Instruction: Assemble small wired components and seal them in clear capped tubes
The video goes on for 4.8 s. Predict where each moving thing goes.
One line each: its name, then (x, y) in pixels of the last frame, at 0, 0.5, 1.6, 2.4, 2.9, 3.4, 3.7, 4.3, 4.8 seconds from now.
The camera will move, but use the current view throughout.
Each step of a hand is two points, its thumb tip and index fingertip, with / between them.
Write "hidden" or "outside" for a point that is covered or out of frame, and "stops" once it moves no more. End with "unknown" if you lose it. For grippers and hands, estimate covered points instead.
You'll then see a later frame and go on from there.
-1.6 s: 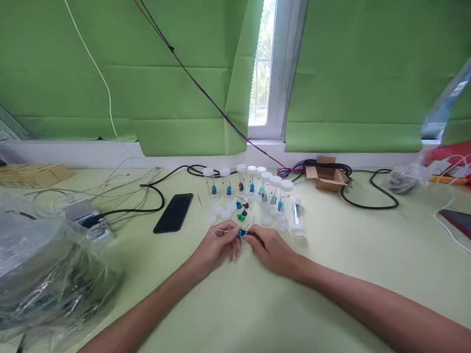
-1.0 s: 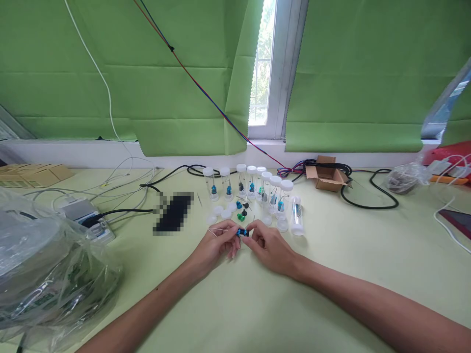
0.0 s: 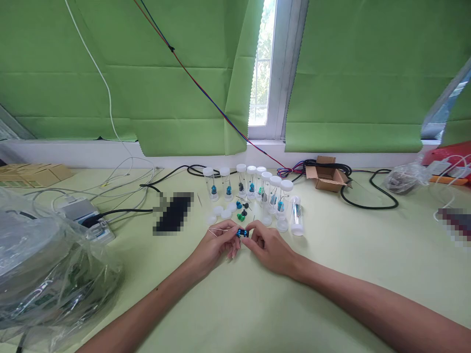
left hand: (240, 226)/(242, 235) (240, 227)/(241, 236) (242, 229)/(241, 238) (247, 233)/(247, 241) (241, 230)/(240, 236) (206, 211)/(208, 214) (212, 210)/(193, 197) (217, 213)/(205, 200) (215, 211)/(207, 204)

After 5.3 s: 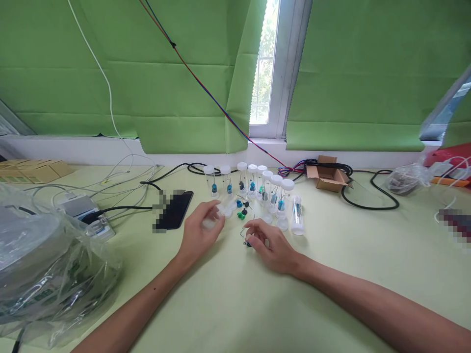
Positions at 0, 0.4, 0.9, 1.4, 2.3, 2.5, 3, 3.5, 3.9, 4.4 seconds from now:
blue wired component: (249, 242) (248, 242) (253, 235) (255, 226) (247, 229) (245, 229) (239, 230) stops
clear plastic tube: (211, 218) (225, 228) (224, 227) (230, 231) stops
left hand: (223, 217)/(222, 204) (229, 234)/(238, 220) (224, 231)/(233, 218) (224, 236)/(235, 225) (224, 239)/(237, 226) stops
right hand: (249, 238)/(244, 230) (250, 235)/(249, 241) (263, 226)/(261, 240) (268, 221)/(262, 229) (266, 226)/(265, 233) (264, 226)/(264, 233) (261, 226)/(261, 233) stops

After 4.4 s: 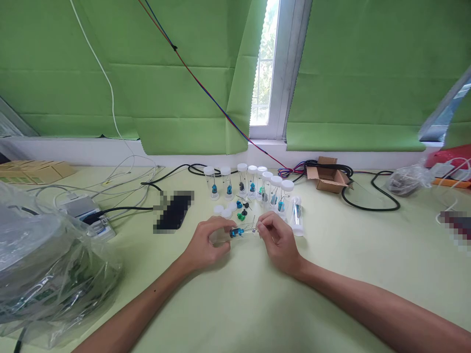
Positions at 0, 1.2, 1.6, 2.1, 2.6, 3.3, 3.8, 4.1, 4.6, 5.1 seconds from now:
blue wired component: (236, 232) (235, 230) (234, 228) (232, 231) (230, 233) (229, 235) (229, 235) (228, 236) (227, 240) (226, 243)
right hand: (260, 225)/(262, 234) (260, 222)/(260, 222) (262, 218)/(262, 226) (259, 220)/(260, 228) (256, 222)/(259, 232) (252, 225)/(256, 234) (255, 224)/(254, 237) (254, 228)/(254, 239) (252, 235)/(255, 241) (250, 238)/(258, 243)

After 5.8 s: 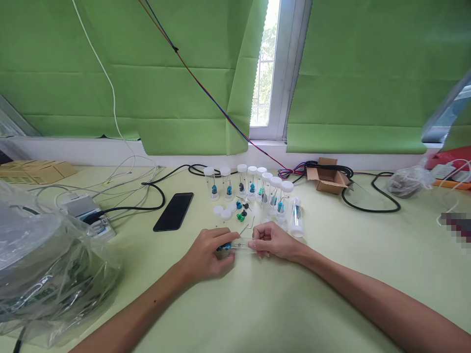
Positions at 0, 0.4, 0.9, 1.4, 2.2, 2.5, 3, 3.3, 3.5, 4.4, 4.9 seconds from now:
blue wired component: (225, 246) (227, 242) (221, 228) (225, 225) (226, 225) (226, 225) (226, 226) (226, 226) (226, 225) (219, 227) (215, 225)
clear plastic tube: (235, 245) (235, 241) (225, 221) (225, 218) (224, 220) (224, 220) (225, 219) (225, 219) (225, 218) (223, 222) (221, 222)
thin metal pin: hidden hidden (243, 231) (243, 231) hidden hidden (244, 232) (244, 234) (242, 237) (238, 242) (245, 225)
left hand: (230, 250)/(239, 242) (232, 246)/(240, 235) (230, 227)/(228, 219) (235, 224)/(227, 220) (235, 232)/(228, 213) (234, 230)/(228, 216) (235, 229)/(230, 219) (234, 230)/(230, 220) (235, 229)/(230, 220) (220, 229)/(227, 220) (216, 226)/(224, 217)
right hand: (248, 246)/(260, 250) (248, 235)/(260, 242) (246, 237)/(254, 250) (242, 251)/(252, 257) (245, 252)/(235, 240) (245, 251)/(236, 243) (250, 242)/(242, 240) (249, 241)/(244, 244) (248, 243)/(245, 247) (249, 243)/(247, 249) (258, 232)/(257, 239)

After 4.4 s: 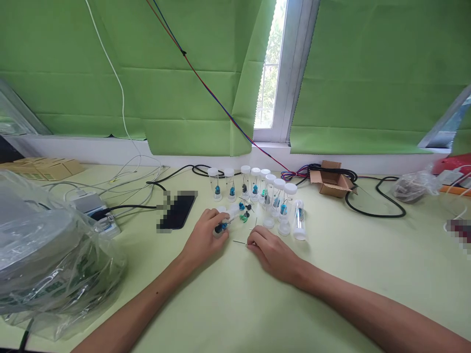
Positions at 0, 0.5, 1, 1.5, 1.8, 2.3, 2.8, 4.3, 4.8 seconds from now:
blue wired component: (222, 227) (218, 225) (225, 228) (228, 233) (229, 233) (231, 233) (245, 243) (251, 237) (251, 237)
clear plastic tube: (226, 223) (224, 222) (232, 229) (236, 234) (237, 234) (238, 229) (251, 241) (251, 231) (250, 230)
white tube cap: hidden hidden hidden hidden hidden hidden hidden (229, 217) (223, 209)
thin metal pin: (241, 242) (248, 226) (241, 230) (241, 233) (241, 233) (243, 228) (255, 240) (251, 225) (250, 224)
left hand: (223, 229)/(230, 221) (219, 226)/(227, 218) (221, 232)/(235, 224) (226, 238)/(240, 230) (227, 237)/(240, 229) (234, 236)/(242, 223) (250, 251)/(256, 229) (233, 220)/(237, 215) (220, 204)/(228, 204)
right hand: (252, 244)/(250, 250) (261, 233)/(260, 241) (258, 235)/(254, 241) (255, 239)/(250, 244) (256, 238)/(251, 241) (252, 242)/(253, 224) (254, 248)/(254, 234) (248, 247)/(250, 242) (247, 246)/(251, 242)

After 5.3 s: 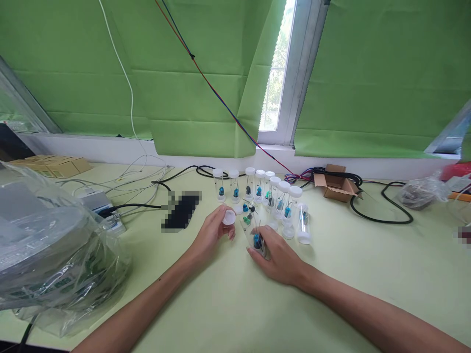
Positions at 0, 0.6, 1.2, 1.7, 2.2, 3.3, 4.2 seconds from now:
clear plastic tube: (255, 234) (252, 237) (250, 241) stops
white tube cap: (229, 218) (231, 221) (228, 225) (228, 228) (228, 229) stops
thin metal pin: (251, 229) (247, 230) (245, 234) (245, 236) stops
left hand: (229, 206)/(235, 218) (232, 211)/(236, 222) (238, 221)/(237, 229) (239, 224)/(236, 231) (237, 223)/(235, 233) (240, 227)/(237, 235) (242, 228)/(235, 236)
right hand: (252, 250)/(252, 241) (254, 250)/(251, 242) (256, 255)/(255, 249) (256, 256)/(256, 251) stops

